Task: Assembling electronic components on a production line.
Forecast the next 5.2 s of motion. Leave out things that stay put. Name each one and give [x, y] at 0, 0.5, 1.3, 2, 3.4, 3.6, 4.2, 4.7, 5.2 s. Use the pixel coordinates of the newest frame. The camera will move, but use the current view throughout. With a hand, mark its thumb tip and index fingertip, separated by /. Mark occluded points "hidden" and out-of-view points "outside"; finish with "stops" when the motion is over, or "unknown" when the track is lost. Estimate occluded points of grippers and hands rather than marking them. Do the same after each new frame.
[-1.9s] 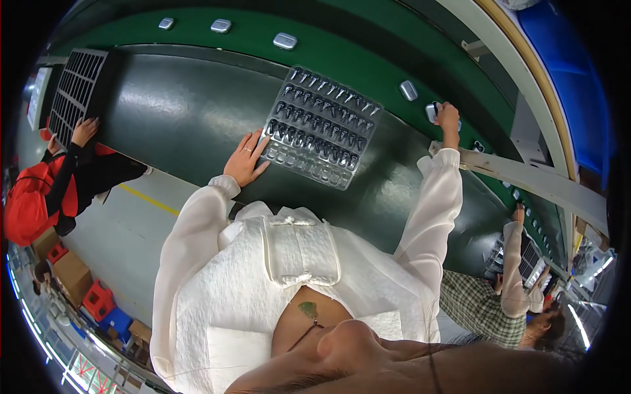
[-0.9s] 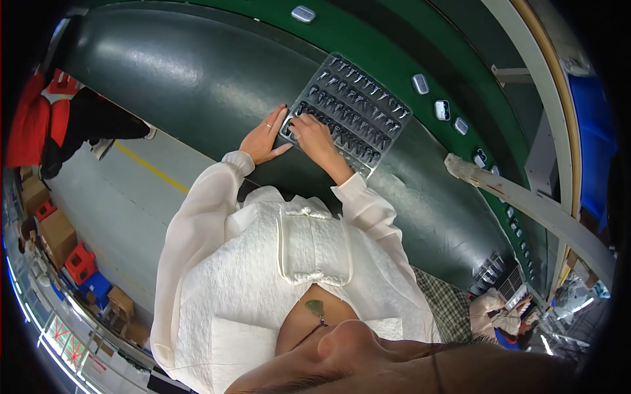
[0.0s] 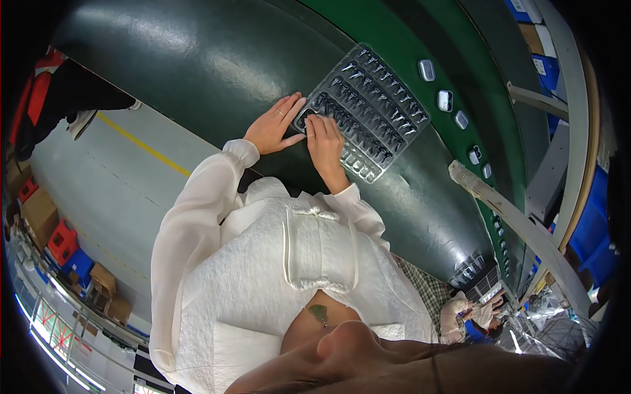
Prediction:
silver earbud charging case: [475, 155] [475, 155] [475, 155] [475, 155] [420, 71] [418, 69] [416, 64] [429, 47] [429, 47]
dark earbud: hidden hidden hidden hidden hidden hidden hidden [383, 90] [309, 124]
right hand: [308, 121]/[311, 117] [338, 124]/[340, 122] [448, 153]/[450, 152] [437, 152]/[438, 151] [428, 67]/[429, 66] [424, 62]/[424, 60] [412, 52]/[411, 51] [390, 89]/[387, 82] [314, 129]/[311, 119]

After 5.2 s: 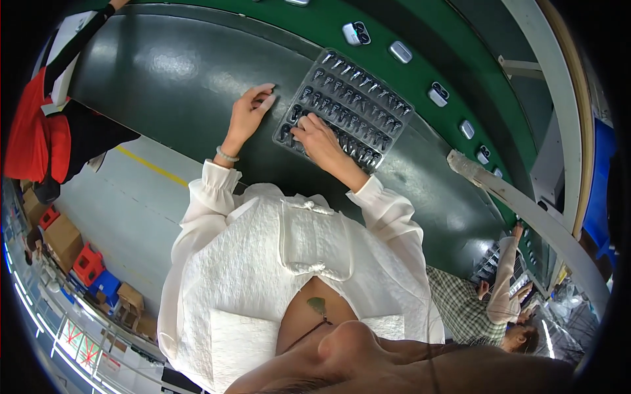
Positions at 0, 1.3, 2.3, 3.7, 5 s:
silver earbud charging case: [439, 95] [404, 63] [376, 44] stops
silver earbud charging case: hidden [502, 169] [502, 169] [502, 169] [452, 112]
dark earbud: hidden [419, 64] [304, 145] hidden hidden
left hand: [272, 98]/[272, 84] [393, 64]/[395, 45] [297, 138]/[300, 123] [300, 145]/[304, 135] [302, 142]/[310, 133]
right hand: [298, 140]/[294, 131] [420, 65]/[419, 60] [388, 112]/[388, 108] [391, 104]/[389, 99] [451, 102]/[452, 101]

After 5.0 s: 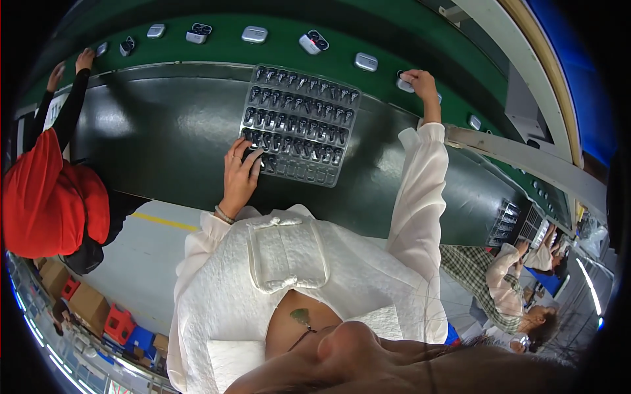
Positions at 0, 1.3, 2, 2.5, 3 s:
silver earbud charging case: [314, 42] [314, 42] [242, 23] [205, 31] [205, 31]
silver earbud charging case: [405, 82] [362, 59] [340, 49] [322, 51] [322, 51]
left hand: [257, 161]/[261, 150] [264, 154]/[264, 141] [237, 40]/[251, 16] [196, 73]/[185, 56] [224, 137]/[212, 120]
right hand: [402, 73]/[403, 72] [341, 84]/[348, 67] [348, 62]/[361, 48] [383, 106]/[390, 101] [445, 101]/[450, 103]

